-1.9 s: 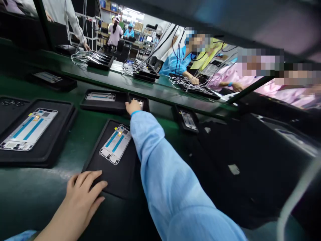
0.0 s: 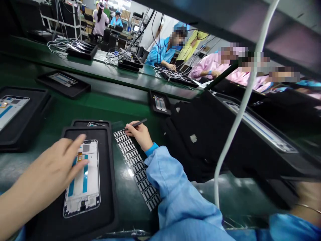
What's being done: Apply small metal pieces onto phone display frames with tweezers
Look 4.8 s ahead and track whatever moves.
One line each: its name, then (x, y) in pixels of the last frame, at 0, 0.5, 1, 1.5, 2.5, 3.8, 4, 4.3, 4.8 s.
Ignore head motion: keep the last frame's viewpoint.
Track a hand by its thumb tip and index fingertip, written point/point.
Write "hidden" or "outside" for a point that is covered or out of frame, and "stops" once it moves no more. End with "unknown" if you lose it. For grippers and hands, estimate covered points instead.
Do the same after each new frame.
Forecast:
clear sheet of small metal pieces: (135, 167) (137, 170) (133, 173) (134, 169) (129, 174) (133, 182) stops
black tweezers: (136, 125) (132, 136) (139, 138) (146, 135) (146, 132) (144, 131) stops
left hand: (84, 162)/(83, 138) (125, 142)/(123, 131) (132, 140)/(130, 140) (134, 132)/(129, 137) (131, 135)/(124, 140) (131, 152)/(130, 143) (130, 154)/(130, 145) stops
right hand: (125, 124)/(129, 126) (128, 140)/(125, 132) (131, 137)/(132, 138) (136, 130)/(134, 135) (132, 133)/(133, 138) (134, 129)/(137, 131) (133, 129)/(137, 131) stops

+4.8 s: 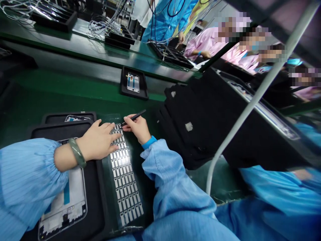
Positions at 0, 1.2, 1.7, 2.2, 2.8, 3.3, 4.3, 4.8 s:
black tweezers: (134, 117) (96, 118) (80, 118) (79, 126) (80, 127) (87, 115) (75, 131) (77, 130)
small metal piece: hidden (76, 137) (53, 134) (57, 141) stops
left hand: (118, 146)/(120, 135) (81, 140)/(73, 151) (48, 167)/(58, 154) (47, 168)/(59, 153) (49, 165)/(62, 149) (55, 163)/(65, 148) (59, 162)/(63, 144) (60, 163)/(63, 145)
right hand: (124, 117)/(125, 118) (73, 126)/(77, 120) (56, 123)/(69, 120) (56, 129)/(69, 130) (58, 132)/(67, 132) (65, 116)/(77, 118) (62, 135)/(59, 130) (62, 133)/(63, 129)

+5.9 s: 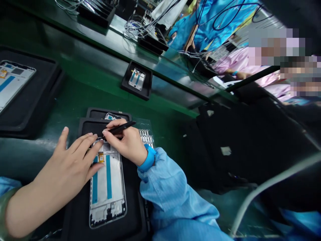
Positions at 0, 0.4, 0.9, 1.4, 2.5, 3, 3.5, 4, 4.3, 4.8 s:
black tray with phone display frame: (107, 181) (107, 181) (107, 181) (107, 181) (109, 166) (53, 45) (49, 43) stops
black tray with phone display frame: (137, 79) (137, 79) (137, 79) (137, 79) (137, 79) (137, 79) (116, 66) (121, 110) (107, 162) (103, 184)
black tweezers: (119, 129) (121, 130) (118, 136) (122, 130) (125, 110) (101, 54) (116, 86) (137, 131) (126, 227) (174, 142)
left hand: (99, 159)/(101, 142) (100, 159)/(101, 142) (99, 157)/(103, 142) (100, 156)/(103, 142) (93, 147)/(96, 126) (64, 119)/(58, 100) (82, 135)/(87, 123) (76, 126)/(79, 114) (74, 126)/(78, 112) (86, 133)/(87, 121)
right hand: (104, 133)/(106, 129) (108, 132)/(108, 129) (105, 136)/(104, 135) (109, 131)/(106, 130) (123, 112)/(121, 110) (99, 55)/(105, 63) (121, 90)/(124, 85) (136, 133)/(131, 127) (125, 209)/(117, 204) (182, 131)/(161, 139)

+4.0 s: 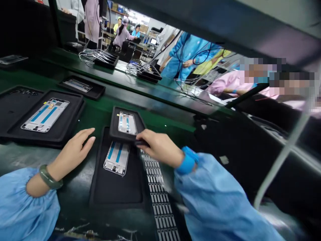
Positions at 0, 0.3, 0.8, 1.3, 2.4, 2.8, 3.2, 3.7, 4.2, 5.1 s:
black tray with phone display frame: (127, 125) (118, 164) (114, 186) stops
black tweezers: (140, 143) (136, 227) (171, 151) (168, 145) (162, 143) (166, 143) (161, 143) (144, 141) (134, 145) (133, 145)
small metal piece: hidden hidden hidden hidden hidden (154, 144) (140, 150) (123, 146) (116, 150) (116, 149)
left hand: (94, 138)/(95, 130) (93, 138)/(94, 129) (101, 143)/(101, 135) (149, 174)/(148, 159) (156, 175)/(148, 164) (154, 172)/(151, 166) (140, 151)/(132, 160) (111, 169)/(114, 150) (108, 174)/(110, 158) (107, 176)/(111, 156)
right hand: (139, 144)/(136, 140) (134, 210)/(127, 207) (175, 141)/(160, 149) (159, 140)/(160, 143) (154, 140)/(156, 143) (163, 137)/(162, 140) (153, 139)/(150, 138) (132, 137)/(133, 141) (120, 143)/(124, 147) (119, 142)/(123, 147)

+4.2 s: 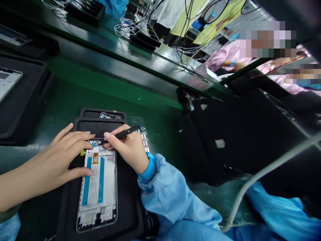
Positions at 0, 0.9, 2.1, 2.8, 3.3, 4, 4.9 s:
black tray with phone display frame: (99, 182) (99, 182) (99, 182) (99, 182) (99, 182) (99, 182) (94, 64)
black tweezers: (122, 134) (121, 134) (121, 127) (121, 129) (114, 133) (111, 138) (130, 71)
left hand: (91, 170)/(94, 150) (90, 172)/(95, 147) (94, 170)/(98, 146) (94, 169)/(99, 145) (94, 170)/(99, 145) (94, 169)/(99, 145) (73, 128)/(70, 107)
right hand: (102, 133)/(109, 137) (101, 133)/(108, 137) (103, 130)/(109, 126) (103, 131)/(107, 131) (95, 135)/(99, 136) (98, 135)/(100, 138) (127, 74)/(127, 80)

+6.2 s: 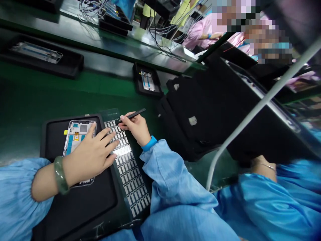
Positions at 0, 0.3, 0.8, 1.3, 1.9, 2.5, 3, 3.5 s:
black tweezers: (130, 116) (131, 115) (133, 114) (136, 112) (102, 121) (95, 134) (95, 138) (95, 139)
small metal piece: hidden hidden (118, 122) (125, 116) (74, 132) (69, 146) (71, 149) (72, 148)
left hand: (116, 153)/(119, 144) (115, 152)/(119, 143) (115, 152)/(119, 143) (113, 153)/(119, 141) (95, 183)/(93, 155) (68, 175)/(70, 156) (70, 178)/(70, 157) (70, 177)/(72, 155)
right hand: (119, 116)/(124, 117) (119, 115)/(124, 116) (119, 114)/(124, 115) (129, 106)/(131, 109) (85, 125)/(94, 120) (72, 140)/(85, 137) (75, 142)/(83, 142) (75, 144)/(83, 144)

